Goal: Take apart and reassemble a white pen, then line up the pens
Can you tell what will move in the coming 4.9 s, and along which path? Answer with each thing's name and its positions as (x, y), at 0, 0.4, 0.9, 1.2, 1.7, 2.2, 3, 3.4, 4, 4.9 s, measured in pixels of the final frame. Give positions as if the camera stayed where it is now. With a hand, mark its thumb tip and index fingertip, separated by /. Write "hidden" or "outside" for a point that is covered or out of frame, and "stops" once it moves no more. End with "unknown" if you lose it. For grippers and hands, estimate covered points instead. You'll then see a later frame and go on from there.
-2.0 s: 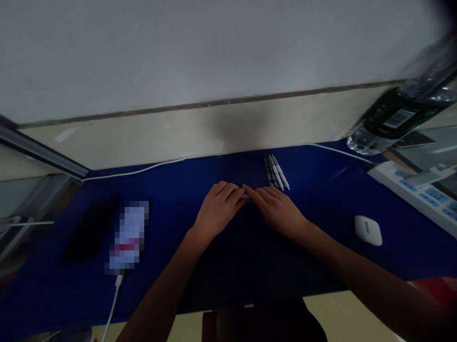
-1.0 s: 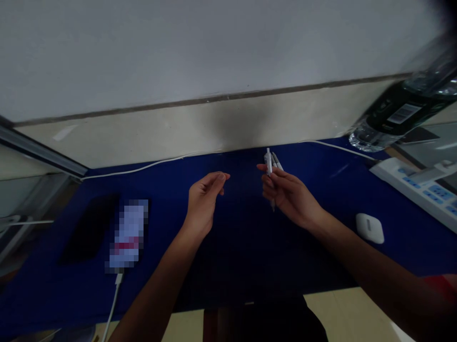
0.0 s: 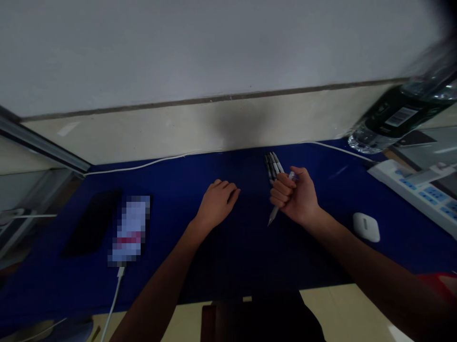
white pen: (281, 199) (283, 196) (281, 198) (281, 198) (280, 198) (281, 196) (284, 193) (286, 192) (288, 191) (284, 194)
right hand: (290, 166)/(296, 187) (295, 163)/(298, 186) (291, 165)/(296, 188) (291, 167)/(296, 187) (286, 169)/(293, 187) (288, 166)/(295, 185) (293, 164)/(298, 183) (299, 163)/(302, 181) (301, 161)/(305, 182) (297, 164)/(301, 183)

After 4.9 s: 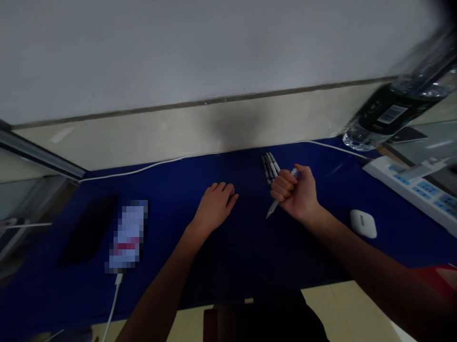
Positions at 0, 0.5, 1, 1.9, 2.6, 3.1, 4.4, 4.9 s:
white pen: (281, 194) (281, 194) (281, 191) (282, 190) (283, 189) (284, 188) (299, 156) (287, 163)
right hand: (293, 163)/(298, 182) (292, 164)/(296, 183) (294, 163)/(297, 181) (295, 163)/(298, 180) (298, 161)/(300, 179) (299, 158)/(302, 179) (304, 159)/(304, 159) (291, 169)/(291, 168)

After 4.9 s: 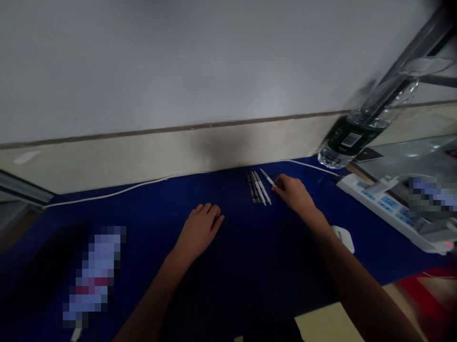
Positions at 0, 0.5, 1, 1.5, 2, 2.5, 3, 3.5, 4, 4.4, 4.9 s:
white pen: (271, 181) (269, 186) (265, 187) (265, 188) hidden hidden hidden hidden hidden (228, 220) (223, 215)
bunch of black and white pens: (258, 188) (258, 188) (258, 188) (258, 185) (256, 184) (238, 200) (228, 205) (229, 209) (230, 213) (227, 208) (221, 208)
left hand: (222, 216)/(218, 220) (222, 216)/(218, 219) (223, 215)/(220, 219) (266, 193)/(250, 183) (264, 189)/(254, 184) (233, 215)/(236, 204) (217, 217)/(227, 205) (222, 219)/(231, 203) (228, 225)/(233, 209) (223, 223)/(225, 202) (216, 219)/(214, 196)
right hand: (274, 188)/(274, 186) (272, 189)/(275, 192) (267, 191)/(271, 194) (271, 181)/(274, 190) (278, 177)/(280, 188) (263, 184)/(266, 194) (240, 210)/(230, 196) (240, 211)/(228, 202) (238, 215)/(229, 207) (238, 213)/(237, 192) (239, 215)/(242, 190)

